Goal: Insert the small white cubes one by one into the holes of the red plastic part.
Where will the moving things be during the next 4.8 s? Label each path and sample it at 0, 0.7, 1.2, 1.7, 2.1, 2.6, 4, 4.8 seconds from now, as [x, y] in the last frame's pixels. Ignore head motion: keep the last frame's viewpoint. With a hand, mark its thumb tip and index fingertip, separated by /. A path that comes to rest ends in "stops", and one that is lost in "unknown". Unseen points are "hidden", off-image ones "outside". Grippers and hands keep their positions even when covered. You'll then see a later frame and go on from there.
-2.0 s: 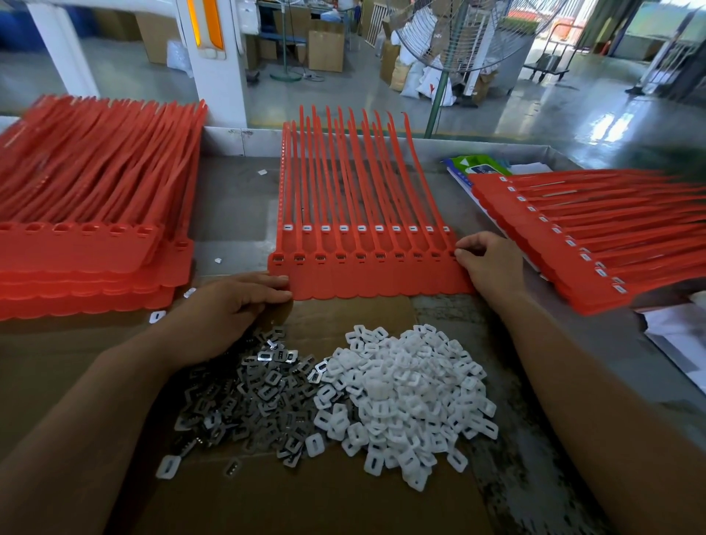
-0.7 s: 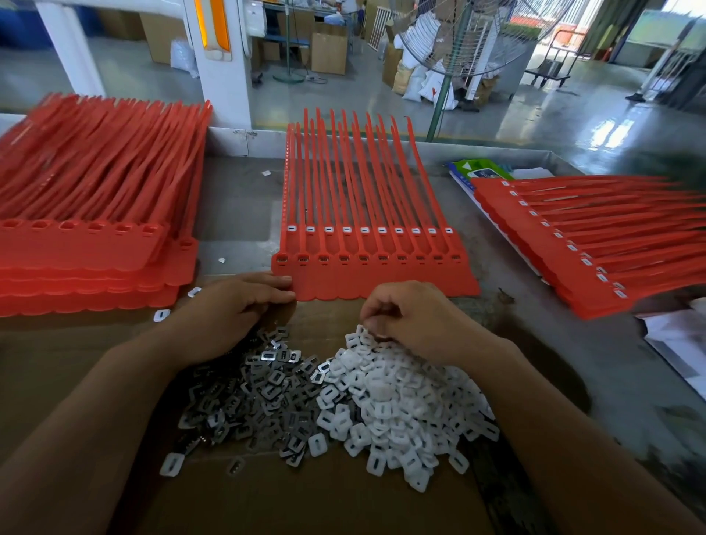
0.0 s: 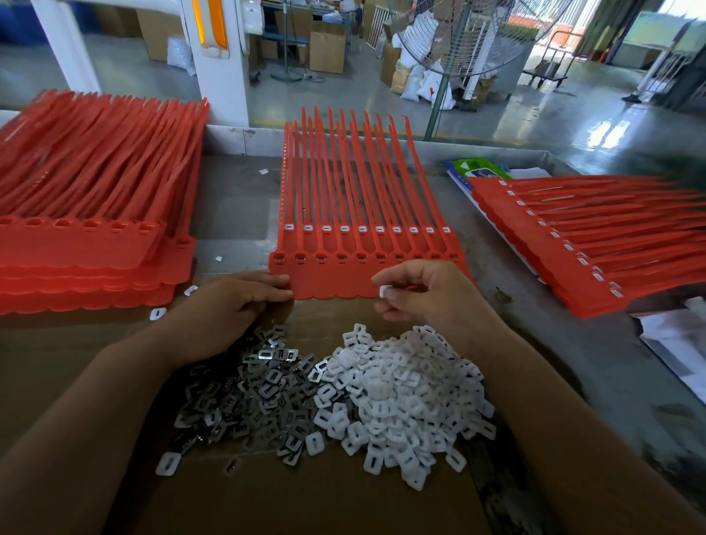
small white plastic insert: [385, 291] [318, 254] [280, 256] [279, 258] [282, 254] [290, 244] [279, 258] [280, 259]
right hand: [379, 297]/[370, 285] [317, 246]/[316, 251] [282, 246]/[280, 255] [284, 247]/[285, 251] [290, 242]/[289, 245] [298, 233]/[286, 235] [284, 247]/[286, 239] [333, 280]/[332, 282]

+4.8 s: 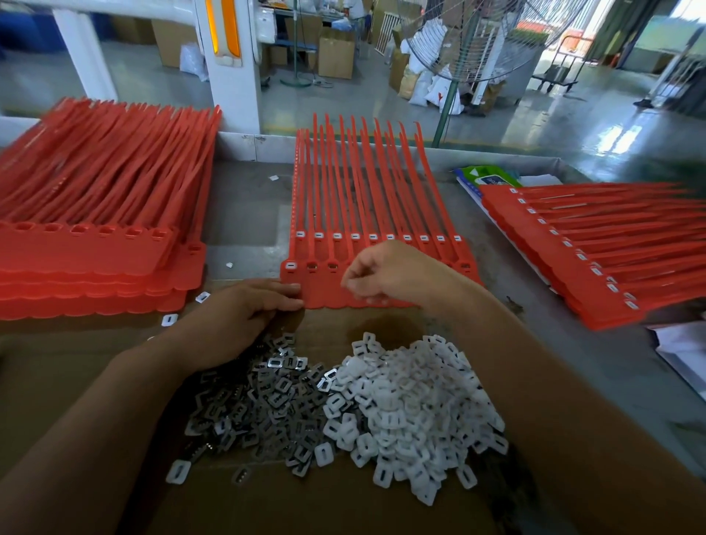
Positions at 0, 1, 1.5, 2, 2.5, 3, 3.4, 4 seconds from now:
small white plastic insert: hidden [357, 290] [314, 258] [310, 264] stops
right hand: [343, 288]/[343, 290] [352, 288]/[352, 288] [317, 252]/[310, 252] [308, 258]/[305, 259] [312, 257]/[313, 253] [320, 252]/[309, 254] [335, 305]/[331, 301] [340, 332]/[346, 330]

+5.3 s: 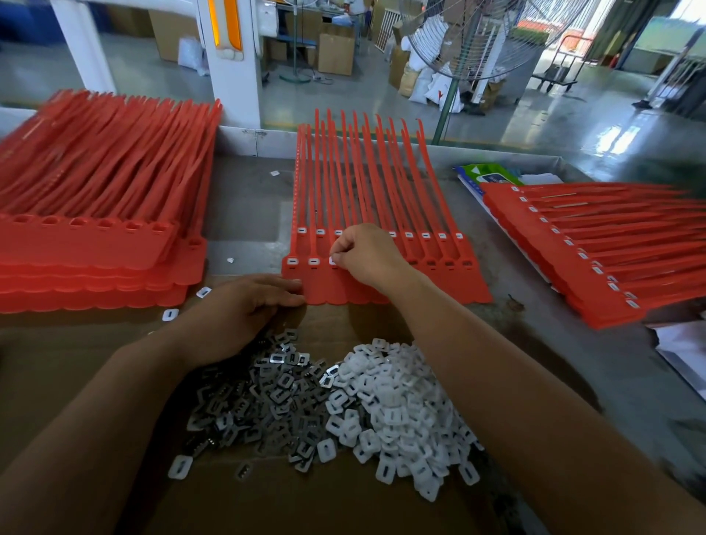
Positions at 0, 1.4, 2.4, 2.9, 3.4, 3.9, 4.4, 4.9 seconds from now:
small white plastic insert: hidden hidden hidden [371, 302] [355, 258] stops
right hand: [335, 252]/[328, 259] [345, 251]/[337, 255] [374, 345]/[370, 339] [367, 304]/[364, 302] [354, 254]/[349, 253] [351, 259]/[349, 258] [350, 260]/[355, 249] [354, 257]/[353, 255]

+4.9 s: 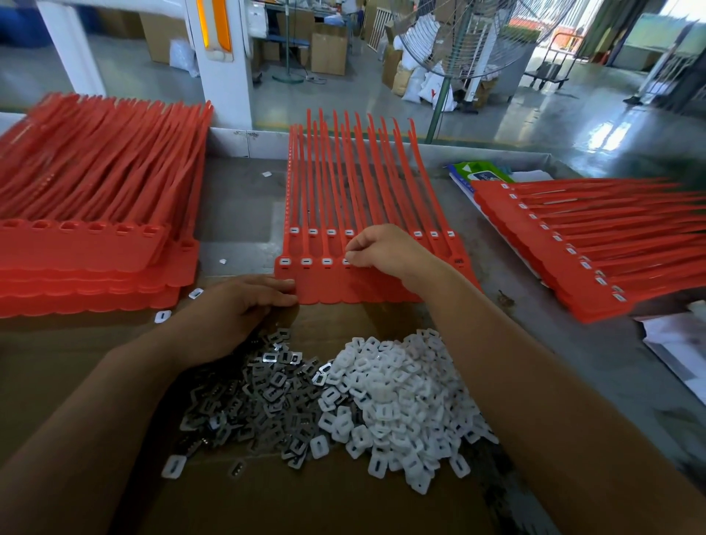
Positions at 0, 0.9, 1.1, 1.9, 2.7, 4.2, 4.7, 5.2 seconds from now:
small white plastic insert: hidden hidden hidden [387, 274] [365, 259] stops
right hand: [344, 256]/[343, 255] [367, 348]/[373, 342] [372, 345]/[375, 341] [382, 279]/[374, 266] [363, 254]/[358, 251] [357, 259]/[361, 252] [359, 259]/[366, 256] [373, 260]/[375, 255]

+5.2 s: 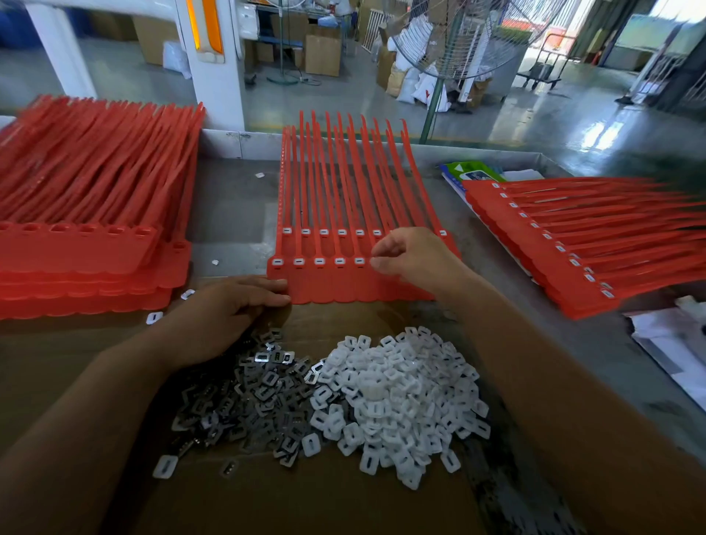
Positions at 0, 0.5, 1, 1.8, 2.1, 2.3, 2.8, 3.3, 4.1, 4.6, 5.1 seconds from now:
small white plastic insert: hidden hidden [411, 324] [403, 267] [382, 254] [375, 258] stops
right hand: [365, 259]/[367, 254] [400, 329]/[401, 322] [403, 326]/[408, 318] [399, 265]/[398, 264] [379, 249]/[374, 250] [372, 253]/[367, 254] [374, 259]/[371, 257] [371, 260]/[374, 249] [388, 262]/[389, 261] [412, 337]/[413, 328] [412, 329]/[407, 324]

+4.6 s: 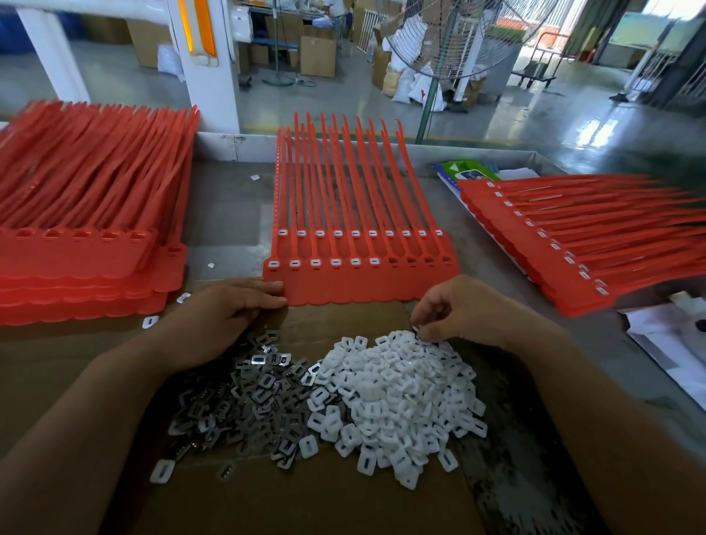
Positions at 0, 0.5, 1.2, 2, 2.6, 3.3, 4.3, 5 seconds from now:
small white plastic insert: hidden hidden [406, 258] [392, 260] stops
small white plastic insert: hidden hidden hidden hidden hidden hidden [422, 335] [429, 316]
right hand: [410, 336]/[410, 327] [410, 328]/[405, 324] [405, 254]/[403, 256] [390, 255]/[388, 256] [389, 262]/[388, 251] [400, 264]/[394, 260] [416, 336]/[422, 332] [425, 312]/[428, 313]

